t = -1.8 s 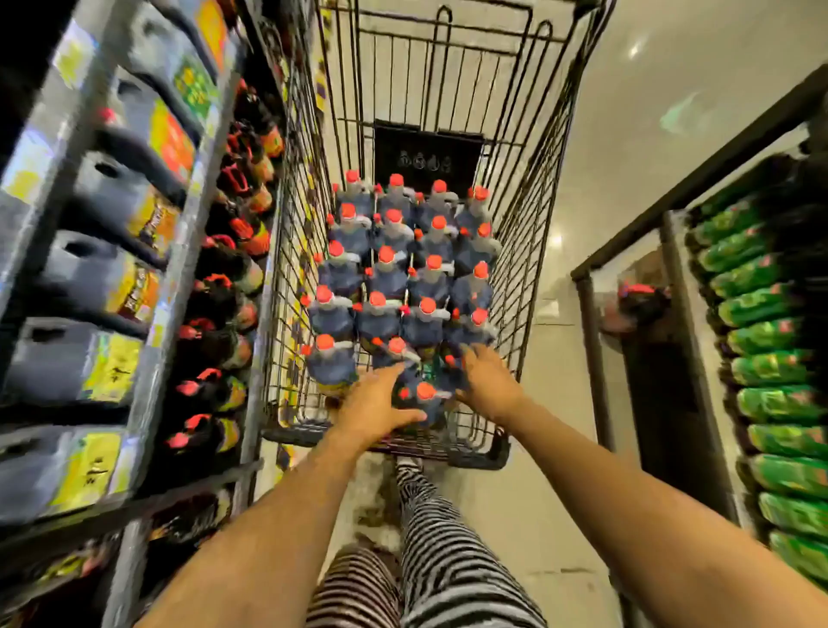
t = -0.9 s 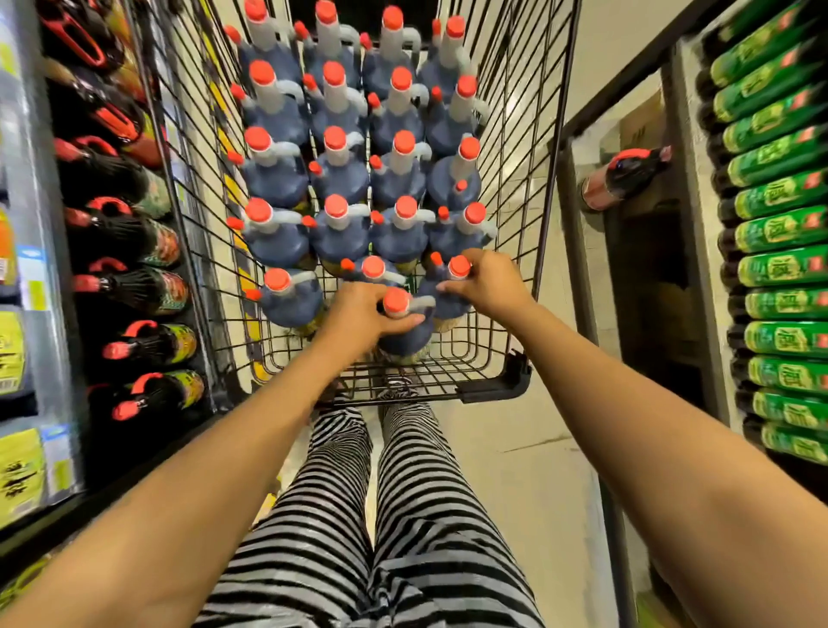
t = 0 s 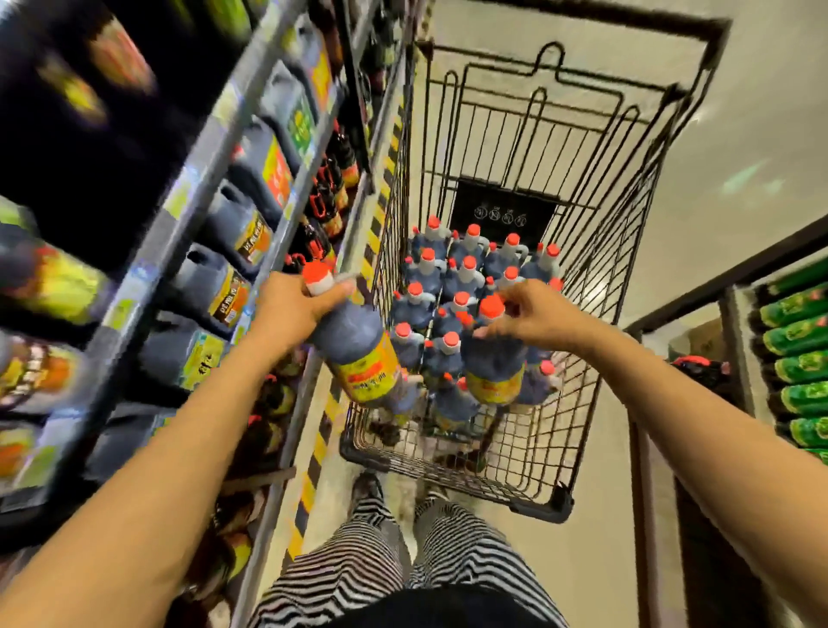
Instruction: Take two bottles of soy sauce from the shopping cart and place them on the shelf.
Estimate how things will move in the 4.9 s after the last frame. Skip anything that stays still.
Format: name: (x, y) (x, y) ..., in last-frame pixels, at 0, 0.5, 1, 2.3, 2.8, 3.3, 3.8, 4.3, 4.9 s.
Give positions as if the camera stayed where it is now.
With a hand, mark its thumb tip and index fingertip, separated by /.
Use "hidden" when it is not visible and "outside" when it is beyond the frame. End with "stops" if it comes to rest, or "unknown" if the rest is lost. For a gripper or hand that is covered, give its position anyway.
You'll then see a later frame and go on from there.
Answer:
red-capped soy sauce jug with yellow label: (352, 339) (171, 346) outside outside outside outside outside outside outside
red-capped soy sauce jug with yellow label: (494, 355) (282, 298) outside hidden hidden outside outside outside outside
left hand: (350, 283)/(321, 307) (93, 272)/(48, 335) unknown
right hand: (474, 336)/(505, 330) (254, 270)/(297, 239) outside unknown

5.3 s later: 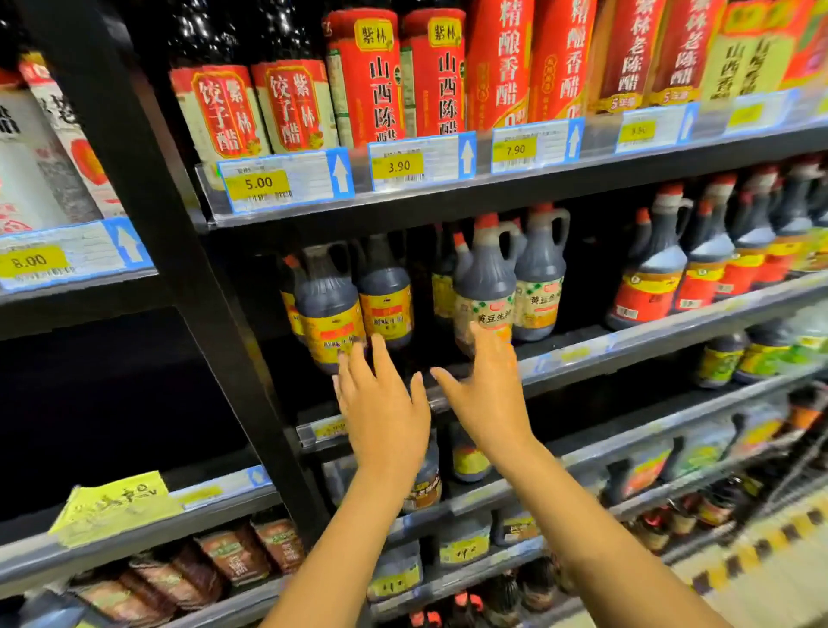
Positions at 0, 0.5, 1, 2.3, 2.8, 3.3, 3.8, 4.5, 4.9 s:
red-capped soy sauce jug with yellow label: hidden hidden outside outside outside (371, 410) (358, 352) (347, 341) (340, 336)
red-capped soy sauce jug with yellow label: hidden hidden outside outside outside (488, 407) (431, 321) (411, 326) (412, 322)
left hand: (417, 372)/(375, 338) outside/(580, 573) outside outside outside/(479, 627) (370, 395)/(360, 343) (387, 310)/(363, 281) (349, 283)/(300, 262) (370, 358)/(293, 334)
right hand: (433, 367)/(467, 322) outside outside outside outside (472, 344)/(497, 345) (433, 265)/(441, 255) (396, 285)/(415, 257) (396, 360)/(430, 333)

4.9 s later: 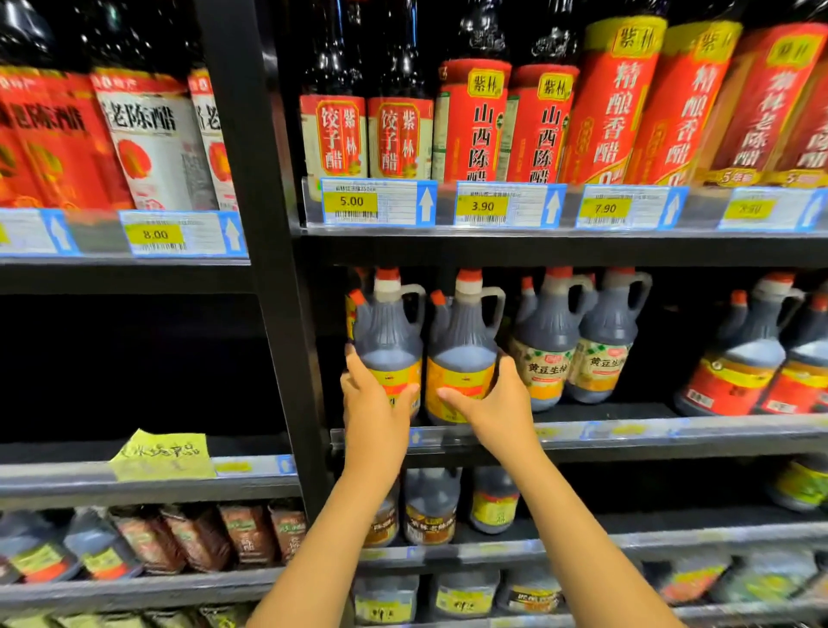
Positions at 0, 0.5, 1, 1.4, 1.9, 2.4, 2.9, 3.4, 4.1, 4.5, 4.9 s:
red-capped soy sauce jug with yellow label: (388, 350) (386, 348) (386, 344) (391, 371) stops
red-capped soy sauce jug with yellow label: (461, 352) (456, 344) (457, 339) (458, 335) (458, 335) hidden hidden hidden hidden hidden hidden
left hand: (413, 381)/(348, 340) (409, 383)/(347, 340) (415, 396)/(342, 352) (486, 589)/(459, 513) outside outside outside outside outside outside outside
right hand: (437, 388)/(476, 369) (433, 388)/(473, 360) (447, 407)/(473, 380) (494, 547)/(547, 516) outside outside outside outside unknown

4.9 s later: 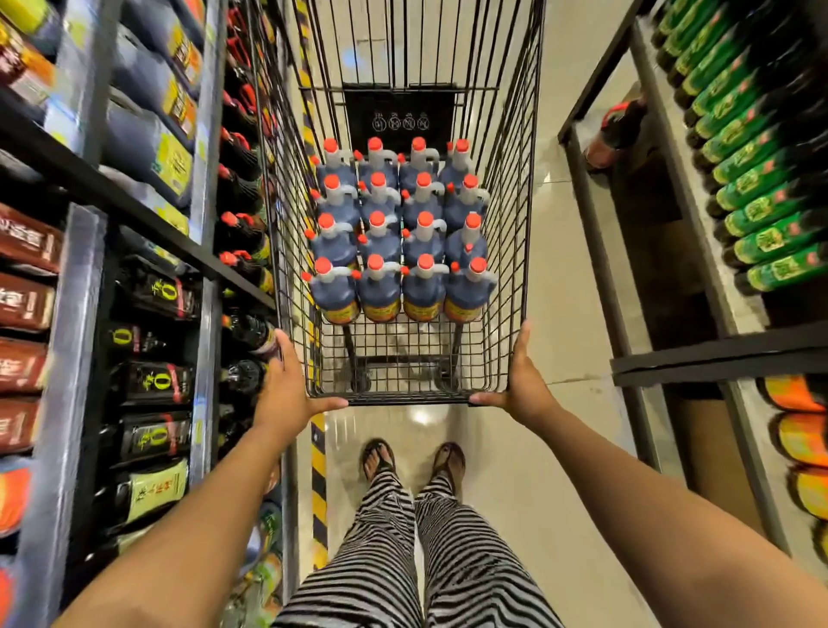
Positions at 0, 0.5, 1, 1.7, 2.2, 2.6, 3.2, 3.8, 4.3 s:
black wire shopping cart: (404, 214) (395, 169) (395, 169) (395, 169) (395, 169) (395, 169) (395, 169) hidden hidden
red-capped jug with yellow and orange label: (423, 289) (423, 289) (423, 289) (419, 275) (290, 261) hidden hidden hidden hidden
red-capped jug with yellow and orange label: (470, 290) (470, 290) (470, 290) (460, 275) (379, 222) outside hidden hidden hidden
left hand: (352, 402)/(276, 329) (382, 333)/(333, 266) (435, 273)/(425, 246) (428, 250)/(412, 259) (244, 191)/(234, 210) unknown
right hand: (468, 399)/(529, 321) (460, 323)/(500, 264) (463, 280)/(481, 255) (457, 256)/(466, 252) (338, 183)/(347, 180) unknown

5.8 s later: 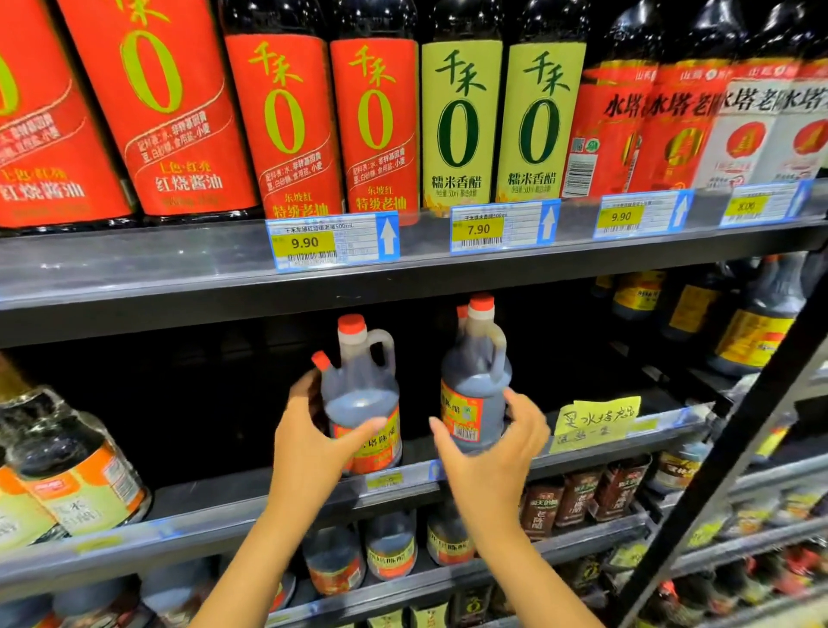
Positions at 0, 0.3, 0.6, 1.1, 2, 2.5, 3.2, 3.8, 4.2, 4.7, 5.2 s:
red-capped jug with yellow and orange label: (362, 401) (374, 394) (431, 372) (495, 332) (535, 307) (523, 312) stops
red-capped jug with yellow and orange label: (474, 382) (474, 375) (512, 363) (552, 327) (567, 309) stops
red-capped jug with yellow and orange label: hidden hidden hidden hidden hidden outside outside outside outside outside (637, 627)
left hand: (388, 423)/(328, 365) (402, 422)/(350, 375) (448, 395)/(406, 353) (511, 348)/(476, 320) (581, 356)/(541, 313) (690, 520)/(675, 441) outside outside outside outside (688, 574)/(627, 552)
right hand: (436, 420)/(500, 389) (434, 388)/(492, 359) (497, 377)/(530, 341) (541, 340)/(554, 328) (589, 360)/(600, 352) (697, 529)/(743, 498) outside outside outside outside outside

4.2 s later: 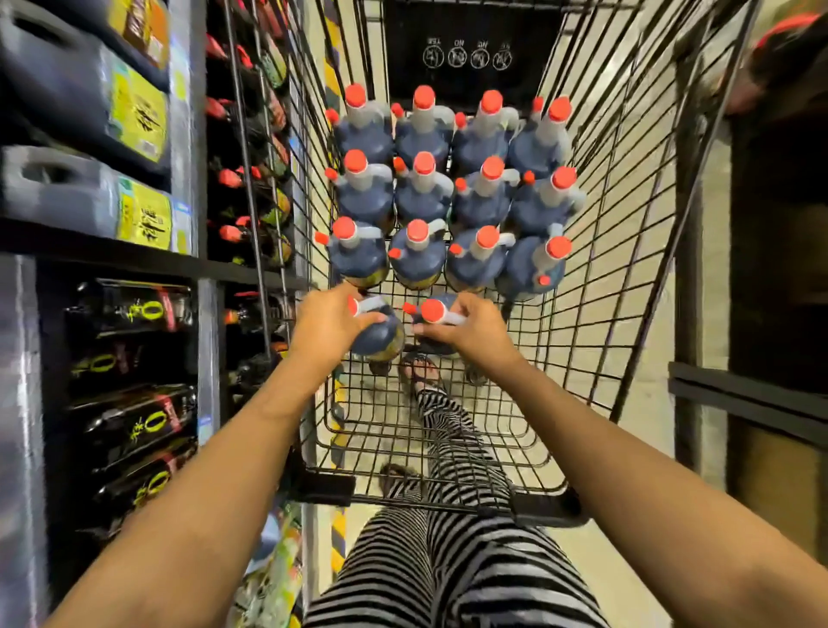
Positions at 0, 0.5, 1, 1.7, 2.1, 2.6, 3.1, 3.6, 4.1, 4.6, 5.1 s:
red-capped jug with yellow and orange label: (373, 331) (288, 512) hidden hidden hidden hidden hidden hidden hidden hidden hidden
red-capped jug with yellow and orange label: (437, 324) (424, 458) hidden hidden hidden hidden hidden hidden hidden hidden hidden
left hand: (385, 313)/(356, 305) (263, 493)/(221, 490) unknown
right hand: (415, 332)/(452, 321) (346, 464)/(441, 436) unknown

